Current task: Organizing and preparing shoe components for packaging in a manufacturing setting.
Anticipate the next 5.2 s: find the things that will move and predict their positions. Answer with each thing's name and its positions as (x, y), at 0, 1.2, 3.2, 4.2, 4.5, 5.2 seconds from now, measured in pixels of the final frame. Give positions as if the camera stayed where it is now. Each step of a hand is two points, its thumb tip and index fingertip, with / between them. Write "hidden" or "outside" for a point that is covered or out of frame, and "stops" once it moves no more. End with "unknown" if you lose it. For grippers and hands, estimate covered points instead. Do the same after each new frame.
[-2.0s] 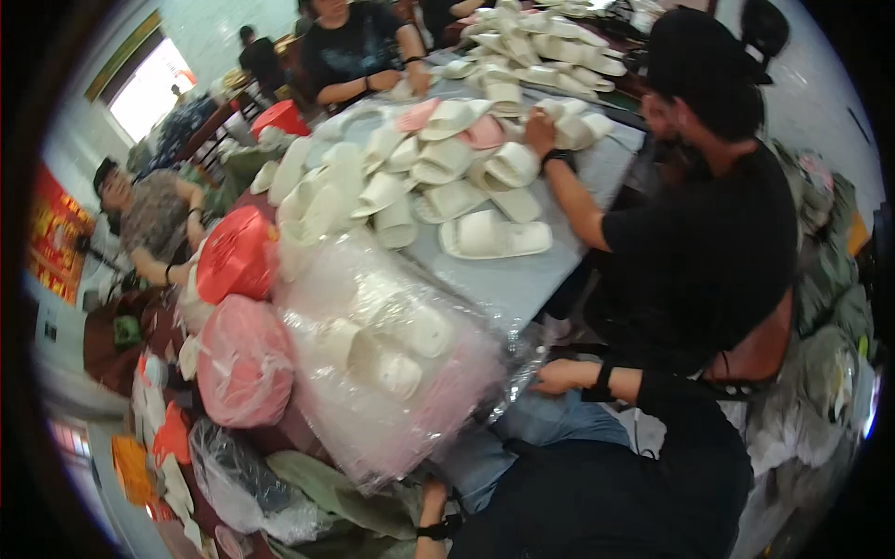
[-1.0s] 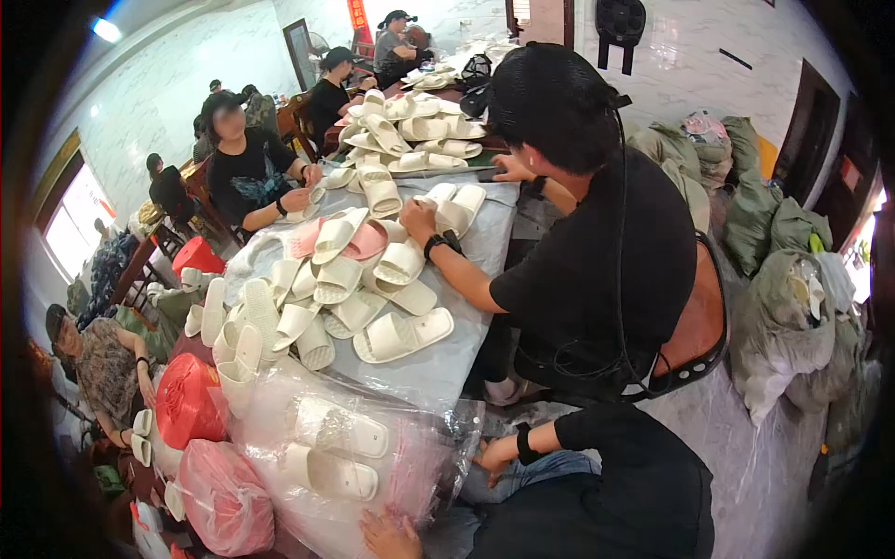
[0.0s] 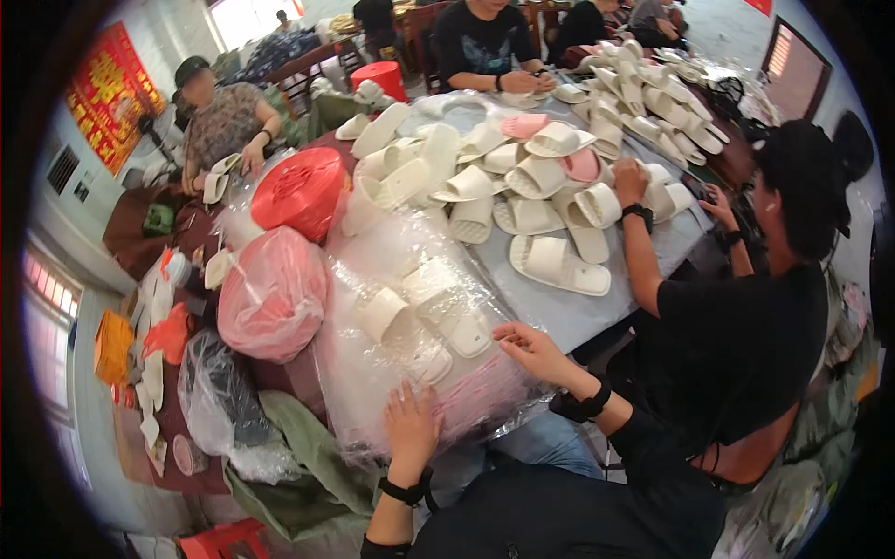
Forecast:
left hand: (441, 417)/(424, 387) (444, 390)/(422, 366) (437, 355)/(425, 331) (438, 362)/(421, 342) (442, 372)/(428, 352) (459, 397)/(431, 363)
right hand: (503, 347)/(495, 334) (469, 358)/(440, 344) (437, 394)/(407, 367) (461, 383)/(443, 399) (454, 375)/(445, 393) (478, 385)/(463, 367)

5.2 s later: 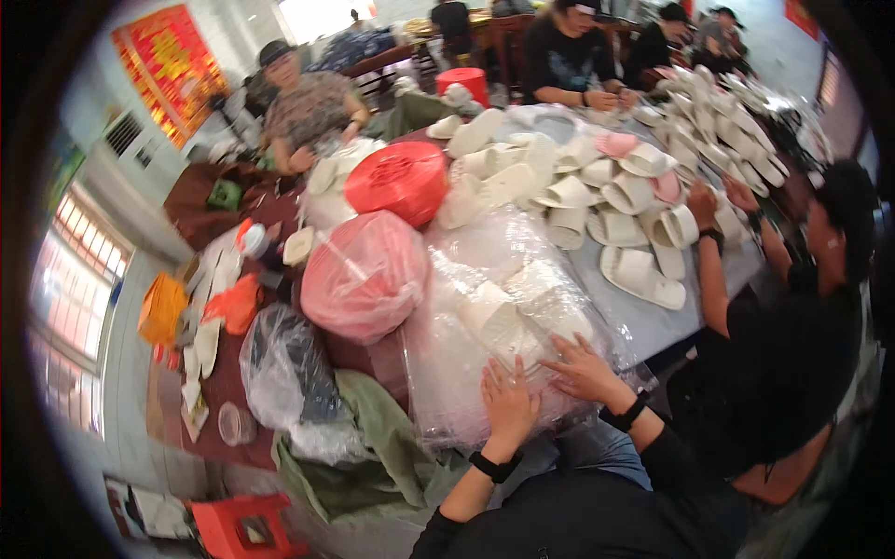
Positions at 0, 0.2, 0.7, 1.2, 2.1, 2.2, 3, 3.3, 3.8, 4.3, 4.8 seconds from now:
pair of white slippers in clear bag: (523, 319) (523, 319) (523, 317) (530, 314) (514, 345) (515, 346) (520, 328) (538, 354) (531, 446) (363, 480) (331, 471)
left hand: (536, 392)/(516, 357) (527, 392)/(504, 356) (493, 360)/(483, 336) (525, 370)/(525, 342) (501, 383)/(487, 366) (501, 384)/(493, 367) (523, 374)/(527, 369) (464, 365)/(486, 377) (432, 472)/(417, 451) (249, 505)/(258, 475) (280, 504)/(284, 484)
right hand: (556, 382)/(545, 363) (537, 387)/(522, 359) (530, 377)/(510, 350) (529, 364)/(516, 345) (561, 388)/(548, 350) (565, 392)/(553, 352) (553, 365)/(560, 321) (579, 385)/(583, 344) (602, 401)/(611, 392) (535, 449)/(510, 434) (552, 421)/(533, 410)

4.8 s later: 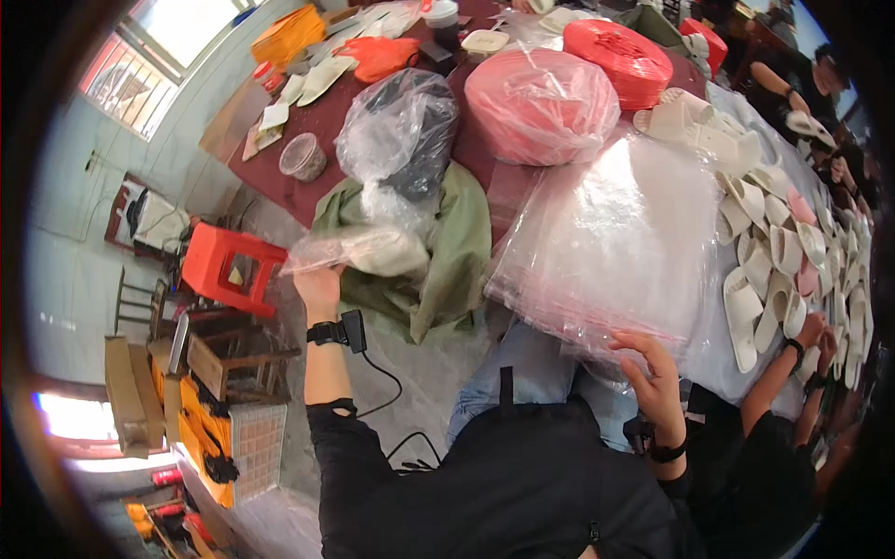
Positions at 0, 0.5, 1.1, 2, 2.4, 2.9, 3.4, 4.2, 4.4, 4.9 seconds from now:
pair of white slippers: (755, 316) (755, 316) (746, 317) (731, 327) (727, 333) (719, 337) (713, 338) (730, 327) (736, 327) (757, 322)
left hand: (293, 254)/(312, 237) (420, 270)/(435, 274) (535, 285)/(537, 264) (501, 363)/(488, 364) (476, 333)/(469, 333) (451, 328)/(450, 327) (420, 318)/(425, 319) (395, 461)/(401, 468) (408, 471)/(410, 475) (436, 437)/(434, 444)
right hand: (623, 363)/(620, 338) (653, 322)/(654, 303) (735, 292)/(751, 303) (738, 315)/(734, 309) (741, 329)/(735, 319) (736, 335)/(730, 324) (726, 327)/(723, 318) (741, 323)/(733, 312) (754, 324)/(743, 315) (766, 327)/(781, 318)

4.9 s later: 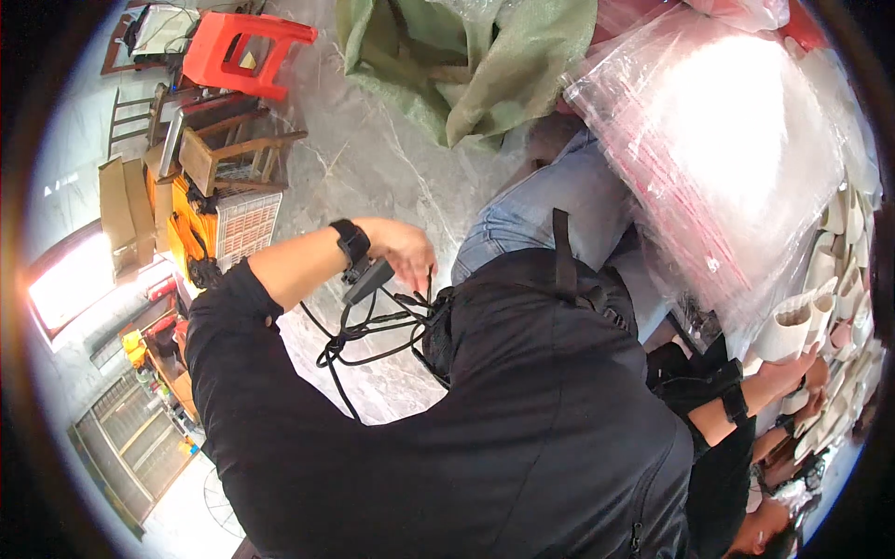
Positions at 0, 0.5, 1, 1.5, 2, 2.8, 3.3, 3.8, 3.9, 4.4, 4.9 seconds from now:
pair of white slippers: (794, 324) (777, 317) (713, 317) (706, 304) (724, 276) (762, 285) (795, 260) (773, 203) (750, 188) (758, 198) (754, 191)
clear plastic bag: hidden hidden hidden hidden (769, 144) (798, 185) (811, 232) (764, 197) (749, 184) (757, 213) (746, 208)
left hand: (437, 263)/(432, 270) (692, 184)/(709, 175) (687, 196)/(712, 176) (705, 148)/(731, 136) (734, 184)/(759, 161) (718, 292)/(759, 295) (665, 356)/(720, 366) (707, 245)/(712, 220) (702, 233)/(706, 219) (726, 207)/(725, 208) (731, 218)/(727, 228)
right hand: (800, 338)/(811, 342) (789, 347)/(789, 326) (735, 321)/(724, 302) (721, 295)/(706, 275) (738, 283)/(730, 257) (725, 299)/(758, 269) (792, 285)/(802, 251) (770, 213)/(770, 181) (746, 204)/(751, 180) (677, 319)/(717, 291) (727, 319)/(748, 296)

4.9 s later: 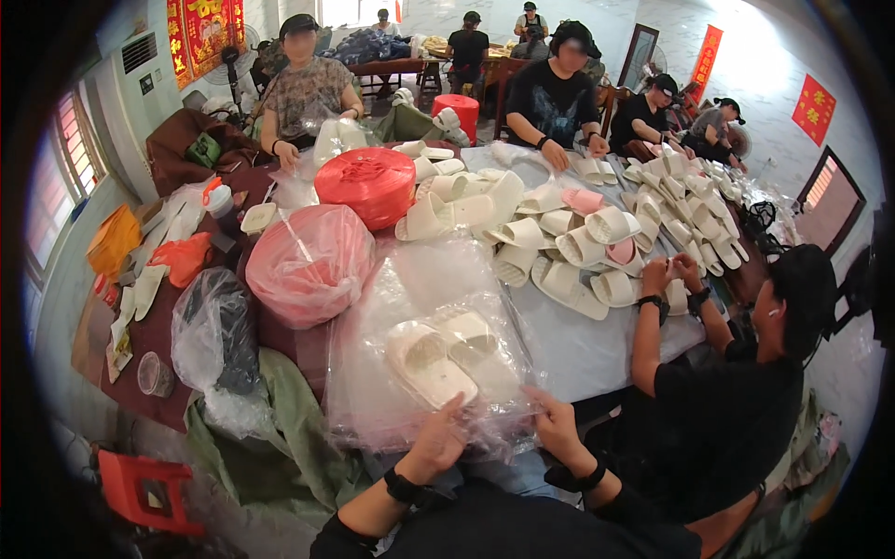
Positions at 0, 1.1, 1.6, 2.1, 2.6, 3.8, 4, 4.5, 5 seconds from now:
pair of white slippers: (450, 361) (199, 455) (263, 471) (293, 463) hidden hidden hidden hidden hidden
clear plastic bag: (456, 375) (208, 451) (266, 468) (297, 464) hidden hidden hidden hidden hidden
pair of white slippers: hidden hidden hidden hidden (598, 329) (577, 342) (580, 342) (575, 344) (586, 350)
left hand: (455, 392)/(465, 394) (263, 445)/(259, 433) (307, 458)/(303, 453) (320, 463)/(327, 461) (264, 449)/(275, 451) (435, 408)/(434, 387) stops
right hand: (536, 412)/(527, 388) (466, 392)/(469, 360) unknown

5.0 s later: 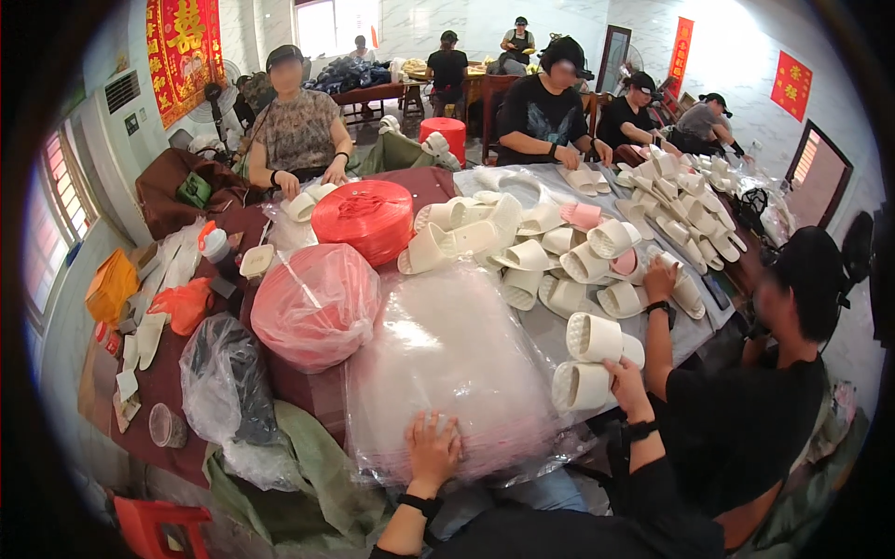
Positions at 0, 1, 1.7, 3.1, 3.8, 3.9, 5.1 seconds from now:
pair of white slippers: (597, 363) (535, 456) (548, 465) (511, 430) (505, 423) (509, 417) (594, 429)
left hand: (458, 439)/(454, 420) (437, 442)/(438, 422) (430, 393)/(429, 383) (473, 434)/(474, 403) (495, 430)/(499, 397) (496, 431)/(501, 397) (466, 381)/(466, 355)
right hand: (607, 361)/(601, 353) (522, 445)/(506, 459) (516, 454)/(503, 468) (524, 423)/(503, 425) (533, 405)/(510, 404) (536, 404)/(513, 405) (624, 404)/(604, 404)

